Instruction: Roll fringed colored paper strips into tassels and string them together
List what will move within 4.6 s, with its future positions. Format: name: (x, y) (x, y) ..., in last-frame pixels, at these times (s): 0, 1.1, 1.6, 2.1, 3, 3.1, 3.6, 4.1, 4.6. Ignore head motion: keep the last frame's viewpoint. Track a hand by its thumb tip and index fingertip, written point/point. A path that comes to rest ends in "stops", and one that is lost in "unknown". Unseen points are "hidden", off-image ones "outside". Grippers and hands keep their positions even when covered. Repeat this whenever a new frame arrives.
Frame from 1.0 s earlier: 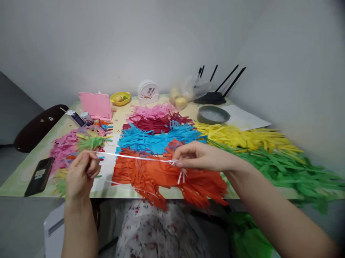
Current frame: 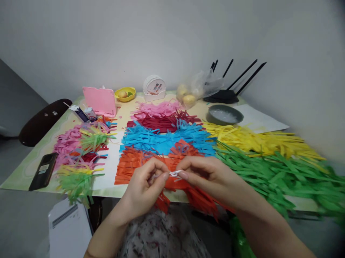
white string: (174, 174) (171, 175) (176, 173) (171, 169) (177, 183) (182, 187) (183, 175) (184, 170) (171, 164)
left hand: (168, 172)/(168, 177) (166, 171)/(164, 178) (156, 164)/(157, 169) (161, 171)/(163, 174) (167, 184)/(167, 192) (169, 189)/(165, 197) (182, 173)/(175, 181) (182, 169)/(176, 175) (175, 160)/(170, 165)
right hand: (176, 172)/(177, 181) (175, 178)/(175, 184) (204, 184)/(209, 194) (228, 204)/(225, 206) (194, 179)/(192, 186) (198, 180)/(196, 187) (225, 147)/(222, 152) (214, 146)/(218, 145) (218, 138)/(218, 141)

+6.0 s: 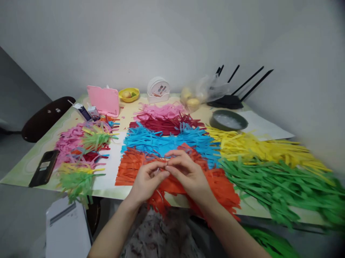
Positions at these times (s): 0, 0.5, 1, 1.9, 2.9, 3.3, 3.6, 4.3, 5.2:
white string: (163, 166) (166, 173) (165, 175) (136, 187) (145, 184) (149, 186) (147, 184) hidden (163, 165)
bunch of multicolored paper tassels: (78, 177) (78, 177) (78, 177) (78, 177) (72, 179) (73, 181) (71, 186) (63, 188) (142, 159)
thin metal needle: (165, 163) hidden hidden hidden hidden hidden hidden hidden (161, 138)
left hand: (170, 170)/(168, 170) (163, 173)/(153, 185) (163, 182)/(154, 195) (129, 179)/(135, 190) (98, 163)/(102, 156) (97, 166)/(101, 162) (92, 173)/(95, 169) (60, 174)/(63, 170) (162, 138)/(157, 138)
right hand: (167, 166)/(167, 169) (171, 168)/(170, 173) (166, 168)/(167, 174) (132, 165)/(134, 173) (104, 158)/(105, 155) (104, 151)/(105, 146) (105, 152)/(106, 147) (103, 153)/(104, 148) (163, 134)/(164, 138)

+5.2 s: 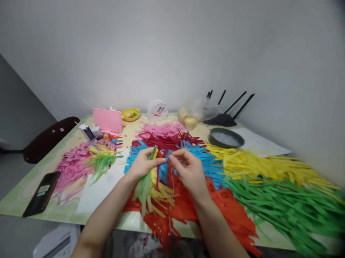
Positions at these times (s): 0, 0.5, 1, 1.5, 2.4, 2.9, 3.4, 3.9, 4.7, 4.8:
white string: (172, 188) (171, 177) (167, 177) (170, 175) (170, 182) (172, 182) (175, 182) (172, 183) (181, 191) (182, 191)
bunch of multicolored paper tassels: (153, 183) (158, 171) (154, 174) (157, 175) (155, 177) (156, 176) (157, 176) (163, 176) (171, 177) (171, 176)
left hand: (169, 160)/(163, 159) (167, 158)/(162, 158) (165, 160)/(160, 163) (167, 164)/(165, 162) (165, 160)/(162, 159) (164, 160)/(162, 158) (163, 160)/(162, 158) (162, 163)/(169, 160) (168, 157)/(172, 155) (168, 157)/(173, 155)
right hand: (169, 156)/(170, 159) (167, 157)/(166, 161) (161, 158)/(162, 158) (165, 154)/(167, 154) (170, 159)/(165, 155) (172, 164)/(169, 164) (173, 164)/(170, 167) (170, 162)/(168, 159) (178, 158)/(171, 152) (177, 157)/(172, 151)

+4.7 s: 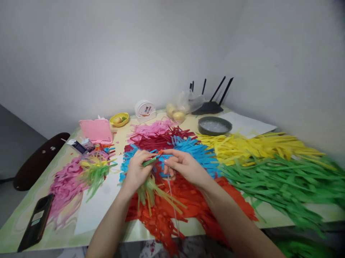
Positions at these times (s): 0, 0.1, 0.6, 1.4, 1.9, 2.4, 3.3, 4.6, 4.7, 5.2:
white string: (171, 195) (172, 194) (174, 189) (170, 188) (166, 186) (168, 189) stops
bunch of multicolored paper tassels: (153, 185) (153, 184) (155, 182) (146, 181) (148, 188) (149, 187) (149, 185) (150, 183) (150, 181) (153, 181)
left hand: (156, 160)/(160, 157) (156, 160)/(161, 157) (163, 161)/(164, 165) (150, 155)/(150, 159) (156, 160)/(154, 162) (160, 164)/(159, 168) (153, 157)/(151, 157) (150, 156)/(151, 153) (150, 157)/(151, 154) (153, 161)/(157, 160)
right hand: (163, 161)/(158, 155) (163, 160)/(159, 153) (167, 148)/(170, 149) (158, 159)/(155, 159) (156, 160)/(153, 152) (154, 161)/(158, 161) (158, 150)/(157, 150) (157, 159)/(156, 161) (156, 159)/(156, 160) (156, 156)/(154, 149)

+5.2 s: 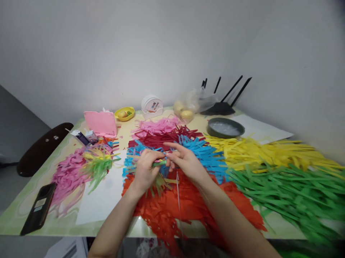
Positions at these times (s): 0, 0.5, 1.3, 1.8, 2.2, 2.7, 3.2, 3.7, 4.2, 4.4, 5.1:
white string: (178, 189) (187, 173) (186, 195) (183, 191) (185, 194) (183, 193) (183, 194) (182, 191) (183, 200) (183, 203) (181, 201)
bunch of multicolored paper tassels: (160, 179) (161, 177) (156, 182) (154, 180) (154, 181) (154, 184) (154, 182) (156, 185) (157, 183) (159, 183) (154, 180)
left hand: (160, 159)/(165, 158) (161, 153)/(165, 152) (162, 156)/(162, 156) (159, 152)/(159, 152) (160, 155)/(160, 156) (164, 158)/(165, 159) (162, 155)/(164, 157) (168, 161)/(169, 165) (165, 157)/(170, 157) (169, 160)/(169, 163) (155, 154)/(154, 153)
right hand: (165, 154)/(162, 146) (228, 119)/(236, 121) (161, 146)/(166, 148) (168, 157)/(168, 158) (169, 156)/(168, 158) (166, 158)/(164, 146) (166, 160)/(162, 152) (178, 144)/(182, 144) unknown

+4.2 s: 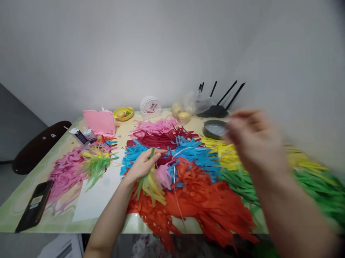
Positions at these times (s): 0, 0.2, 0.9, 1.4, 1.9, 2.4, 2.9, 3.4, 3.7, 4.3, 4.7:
left hand: (162, 155)/(167, 156) (165, 158)/(166, 161) (153, 152)/(151, 151) (155, 154)/(153, 153) (156, 155)/(153, 155) (156, 155)/(153, 155) (160, 161)/(160, 163) (157, 159)/(159, 163) (156, 159)/(155, 158) (155, 156)/(155, 152) (157, 161)/(160, 158)

